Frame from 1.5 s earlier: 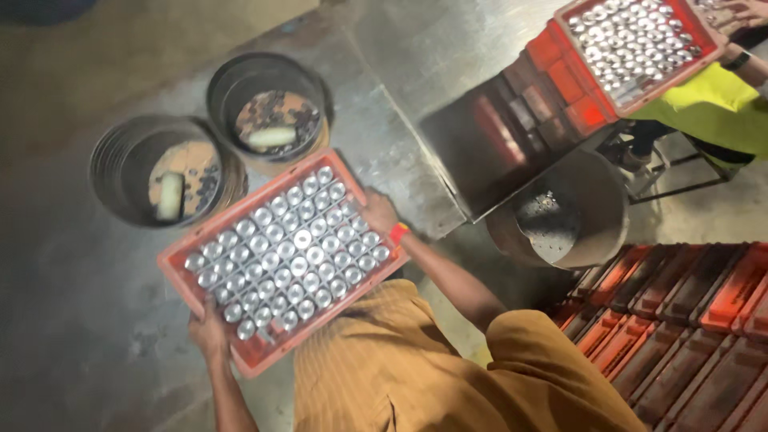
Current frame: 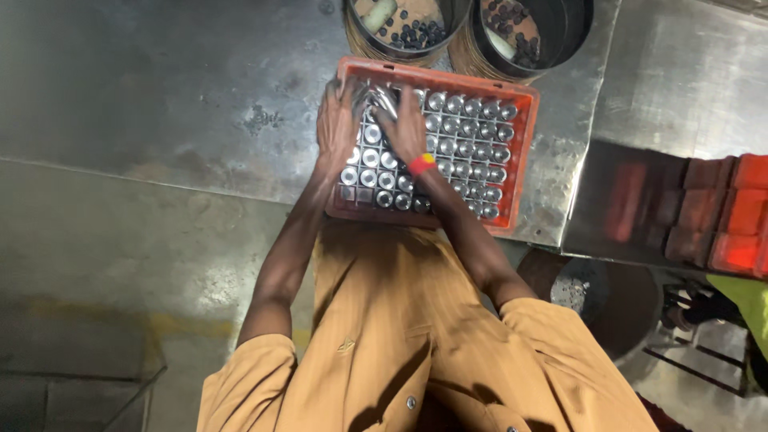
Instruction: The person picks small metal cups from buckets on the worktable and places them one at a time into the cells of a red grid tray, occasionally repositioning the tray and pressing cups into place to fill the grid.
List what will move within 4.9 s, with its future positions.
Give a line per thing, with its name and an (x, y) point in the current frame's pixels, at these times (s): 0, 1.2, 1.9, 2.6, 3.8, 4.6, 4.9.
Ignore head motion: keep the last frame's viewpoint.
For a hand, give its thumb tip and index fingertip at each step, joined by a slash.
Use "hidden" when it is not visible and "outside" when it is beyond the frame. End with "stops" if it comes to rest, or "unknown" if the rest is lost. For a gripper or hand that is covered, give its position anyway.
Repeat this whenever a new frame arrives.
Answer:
shiny metal cylinder: (373, 134) (373, 134) (373, 134) (411, 138) (375, 136) stops
shiny metal cylinder: (371, 157) (371, 157) (371, 157) hidden (399, 166) (372, 158) (372, 158)
shiny metal cylinder: (368, 178) (368, 178) (368, 178) (368, 178) (368, 178) (391, 180) (398, 181)
left hand: (357, 106)/(352, 82) (362, 134)/(357, 107) (360, 109)/(355, 82) (346, 118)/(343, 113) (358, 164)/(356, 154) (350, 177)/(341, 167) (355, 175)/(351, 166)
right hand: (374, 104)/(400, 82) (383, 133)/(395, 113) (373, 141)/(380, 126) (408, 125)/(408, 121) (388, 164)/(392, 160) (390, 182)/(391, 173) (390, 189)/(393, 171)

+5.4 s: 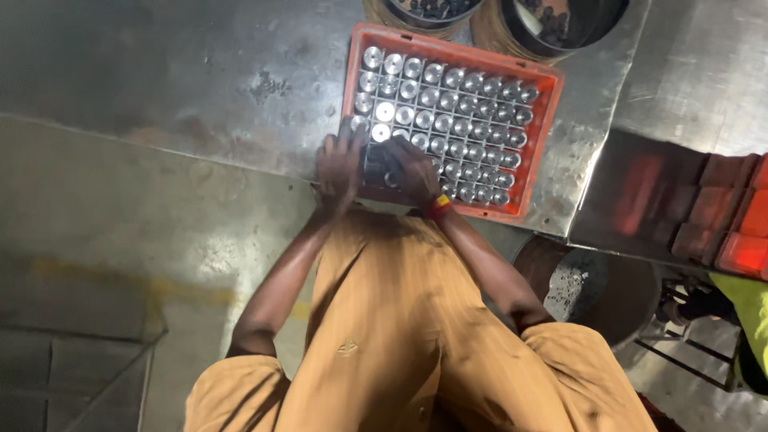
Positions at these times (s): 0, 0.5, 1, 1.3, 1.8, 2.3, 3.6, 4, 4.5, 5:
shiny metal cylinder: (391, 159) (376, 157) (376, 157) (376, 157) hidden hidden hidden hidden hidden hidden
shiny metal cylinder: (433, 73) (433, 73) (455, 77) (458, 90) (434, 74) stops
shiny metal cylinder: (428, 97) (428, 97) (428, 97) (428, 97) (428, 97) (467, 112) (430, 98) stops
shiny metal cylinder: (404, 115) (404, 115) (404, 115) (404, 115) hidden hidden (396, 140) (409, 153) (415, 143) (400, 123)
shiny metal cylinder: (424, 120) (424, 120) (424, 120) (424, 120) (424, 120) (424, 120) (454, 133) (450, 147) (453, 143) (444, 128)
left hand: (355, 167)/(362, 136) (402, 95)/(400, 80) (410, 46)/(402, 36) (418, 70)/(406, 52) (412, 96)/(398, 78) (412, 84)/(401, 71) (410, 142)/(401, 123) (403, 149)/(413, 130) (405, 142)/(412, 127) (400, 133)/(400, 105)
right hand: (387, 158)/(384, 145) (434, 86)/(437, 75) (472, 58)/(479, 46) (443, 78)/(450, 76) (420, 97)/(430, 87) (464, 92)/(468, 80) (444, 141)/(450, 131) (468, 143)/(460, 134) (455, 149)/(461, 132) (432, 136)/(449, 117)

